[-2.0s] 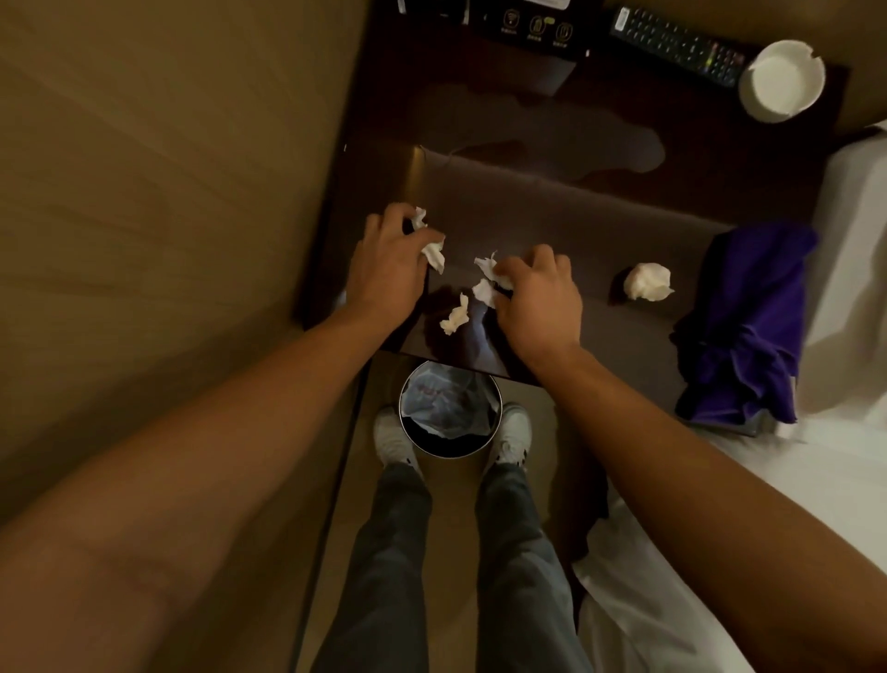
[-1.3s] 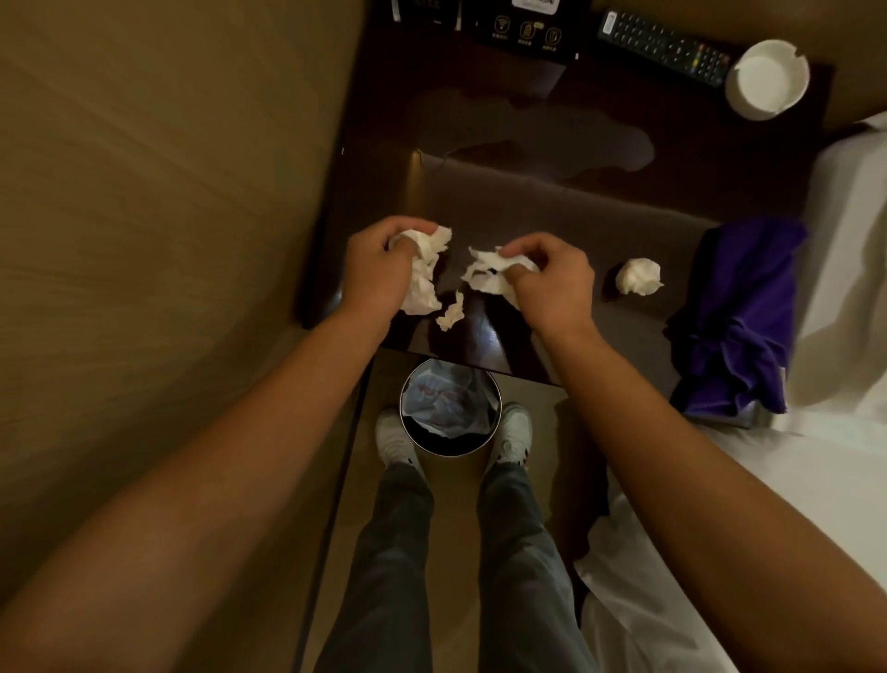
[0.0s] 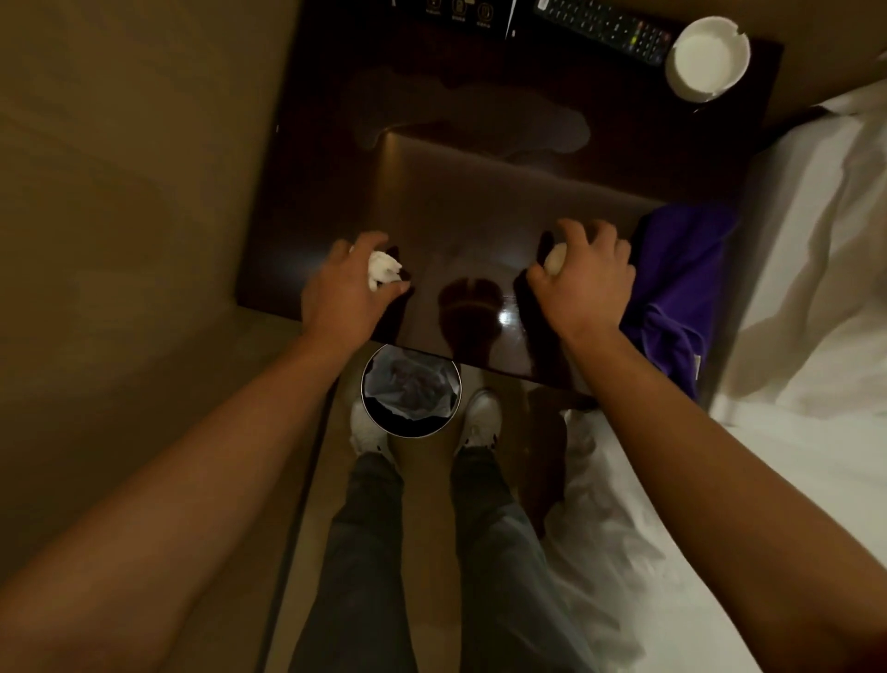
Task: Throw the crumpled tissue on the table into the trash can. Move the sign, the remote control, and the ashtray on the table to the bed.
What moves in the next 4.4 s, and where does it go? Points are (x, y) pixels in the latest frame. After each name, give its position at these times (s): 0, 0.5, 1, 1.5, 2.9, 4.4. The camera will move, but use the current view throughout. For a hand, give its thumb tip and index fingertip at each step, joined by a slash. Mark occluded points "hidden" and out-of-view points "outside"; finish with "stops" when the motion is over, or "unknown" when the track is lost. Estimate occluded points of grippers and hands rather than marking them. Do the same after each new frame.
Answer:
crumpled white tissue: (383, 269) (353, 297) (373, 397) (392, 371) hidden hidden
white tissue ball: (557, 260) (506, 315) (424, 410) (424, 380) hidden hidden
left hand: (407, 285)/(386, 244) (353, 302)/(366, 288) (375, 402)/(384, 392) (395, 372)/(400, 375) (345, 397)/(356, 385) outside
right hand: (535, 266)/(564, 225) (489, 320)/(514, 290) (418, 412)/(424, 400) (417, 383)/(426, 375) (411, 439)/(423, 405) outside

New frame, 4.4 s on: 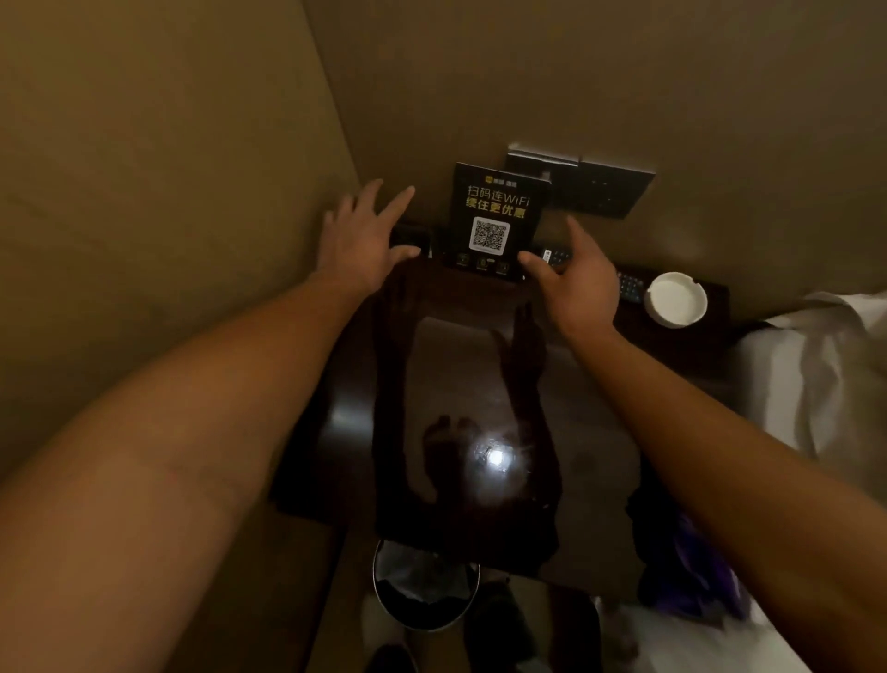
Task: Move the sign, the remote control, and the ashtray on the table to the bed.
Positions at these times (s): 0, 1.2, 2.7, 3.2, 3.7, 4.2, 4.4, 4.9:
black WiFi QR code sign: (493, 223) (482, 226) (795, 515) outside outside outside outside outside
small dark acrylic sign: (412, 243) (414, 241) (599, 508) outside outside outside outside outside
left hand: (416, 246)/(407, 185) (406, 238)/(404, 221) (592, 496)/(609, 461) outside outside outside outside outside
right hand: (524, 250)/(571, 213) (517, 231)/(514, 231) outside/(867, 638) outside outside outside outside outside

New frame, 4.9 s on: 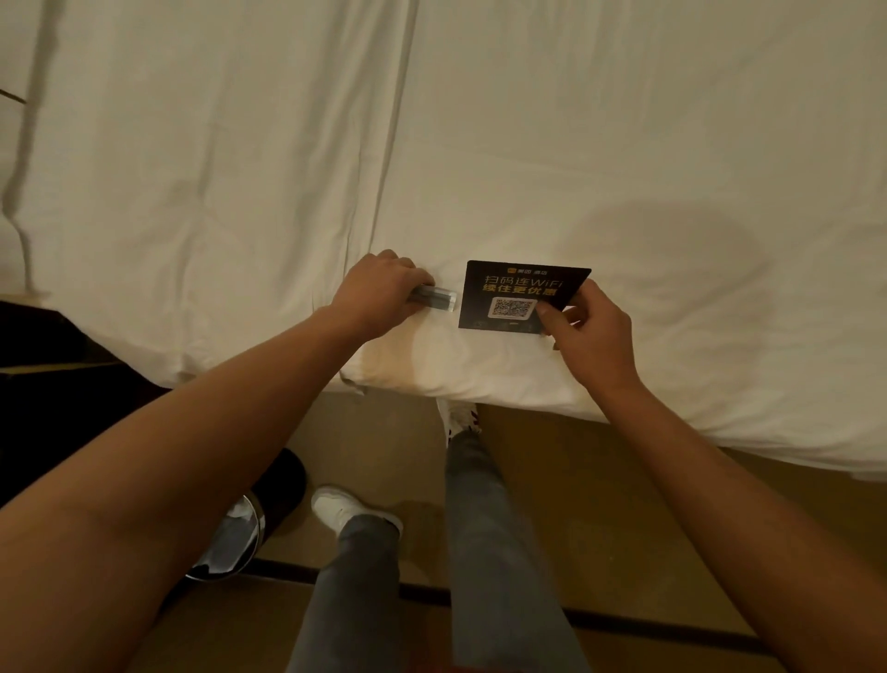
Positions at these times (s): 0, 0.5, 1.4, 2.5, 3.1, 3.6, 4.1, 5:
small dark acrylic sign: (432, 297) (414, 293) stops
black remote control: outside outside outside outside outside outside outside (8, 209)
white round ashtray: outside outside outside outside outside outside outside (258, 176)
left hand: (423, 300)/(430, 278) (406, 270)/(391, 220) outside outside outside outside outside outside
right hand: (543, 304)/(551, 284) (561, 269)/(595, 211) outside outside outside outside outside (226, 257)/(221, 96)

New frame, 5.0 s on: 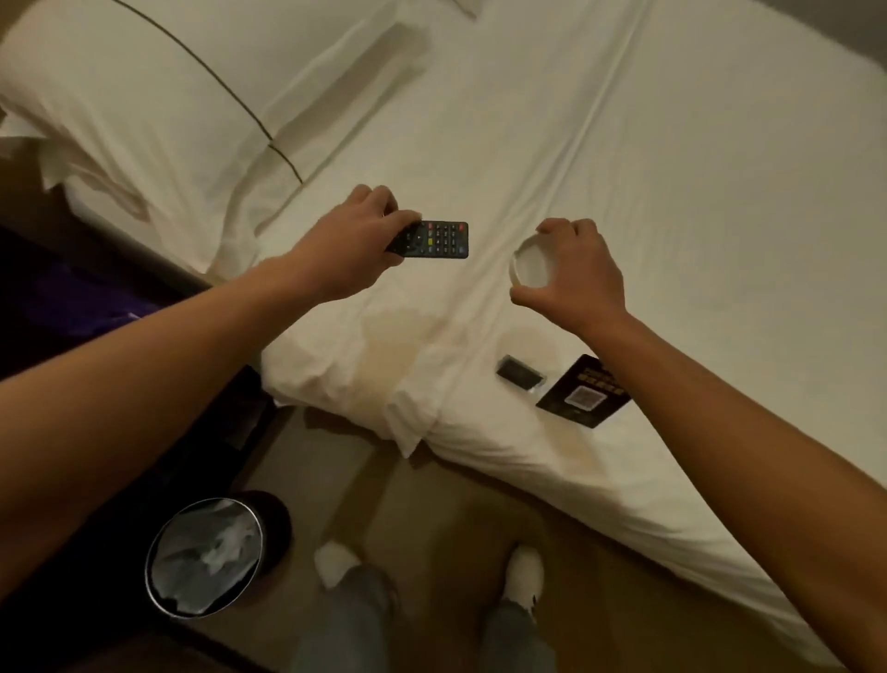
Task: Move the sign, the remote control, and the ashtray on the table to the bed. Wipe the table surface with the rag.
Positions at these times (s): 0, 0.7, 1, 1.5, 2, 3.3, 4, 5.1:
black remote control: (427, 239) (732, 396) (709, 440) (665, 453) (660, 454) hidden hidden hidden
white round ashtray: (535, 264) (789, 417) (764, 452) (715, 474) (706, 475) hidden hidden hidden
purple rag: (76, 305) (76, 305) (76, 305) (76, 305) (76, 305) (76, 305) (76, 305) (90, 318)
left hand: (394, 257)/(412, 215) (708, 399)/(730, 369) (692, 443)/(709, 419) (653, 455)/(665, 432) (653, 460)/(663, 435) (166, 272)/(133, 227) outside outside
right hand: (510, 292)/(540, 230) (771, 438)/(798, 393) (749, 470)/(769, 430) (705, 492)/(720, 455) (690, 489)/(713, 450) (273, 262)/(285, 207) outside (84, 340)/(52, 304)

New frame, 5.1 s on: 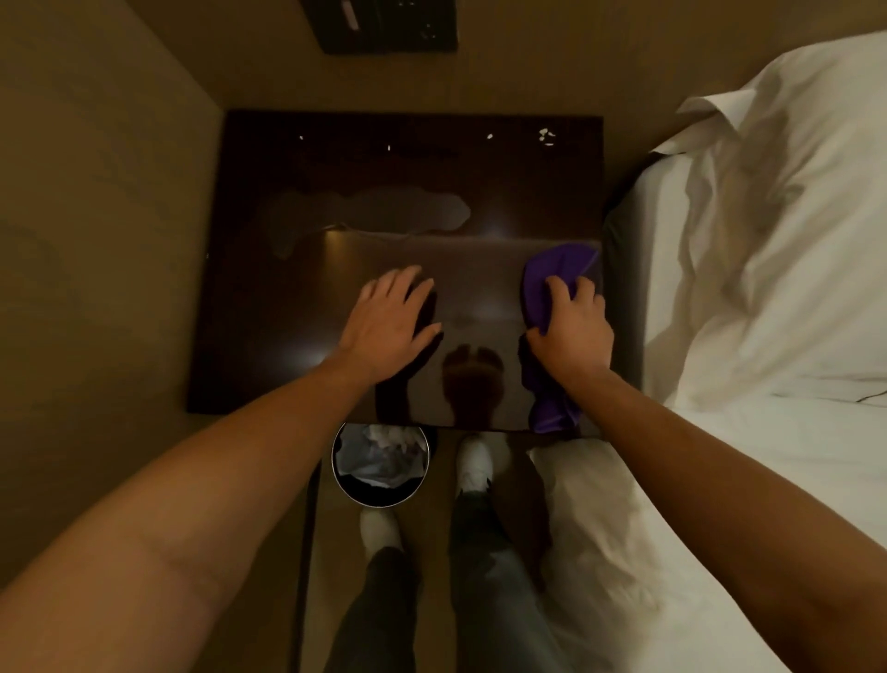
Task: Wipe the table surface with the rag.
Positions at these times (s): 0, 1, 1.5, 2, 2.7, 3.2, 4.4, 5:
purple rag: (557, 326) (567, 168) (496, 167) (382, 200) (342, 174) (295, 138) (345, 172) (277, 240)
left hand: (437, 323)/(424, 281) (439, 331)/(408, 282) (439, 332)/(408, 279) (362, 324)/(348, 288) (285, 339)/(239, 311) (279, 341)/(238, 312) (254, 346)/(223, 320) (247, 343)/(221, 316)
right hand: (532, 333)/(554, 283) (550, 162)/(579, 120) (482, 171)/(493, 131) (395, 197)/(379, 166) (356, 193)/(345, 154) (319, 125)/(304, 88) (390, 153)/(369, 125) (298, 264)/(271, 232)

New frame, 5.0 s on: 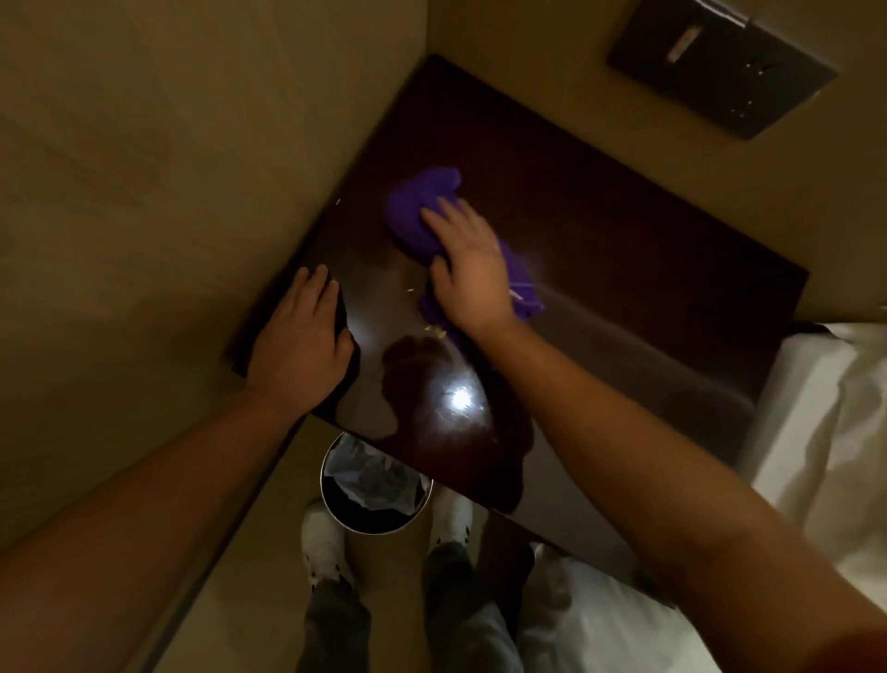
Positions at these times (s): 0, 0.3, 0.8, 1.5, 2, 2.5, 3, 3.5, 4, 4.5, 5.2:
purple rag: (455, 243) (433, 282) (712, 365) (456, 248) (394, 256) (402, 367) (369, 479) (422, 299) (398, 263) (376, 459) (456, 394)
left hand: (342, 330)/(325, 282) (340, 338)/(328, 283) (349, 350)/(327, 292) (317, 375)/(300, 319) (309, 376)/(301, 321) (285, 363)/(298, 326) (293, 353)/(297, 320) (286, 356)/(295, 325) (285, 360)/(298, 327) (294, 356)/(303, 323) (433, 343)/(438, 344)
right hand: (445, 272)/(432, 221) (441, 278)/(409, 249) (735, 351)/(745, 325) (450, 276)/(444, 230) (389, 264)/(388, 207) (391, 411)/(394, 362) (356, 503)/(341, 477) (441, 332)/(445, 287) (382, 291)/(374, 248) (350, 482)/(334, 452) (472, 433)/(472, 376)

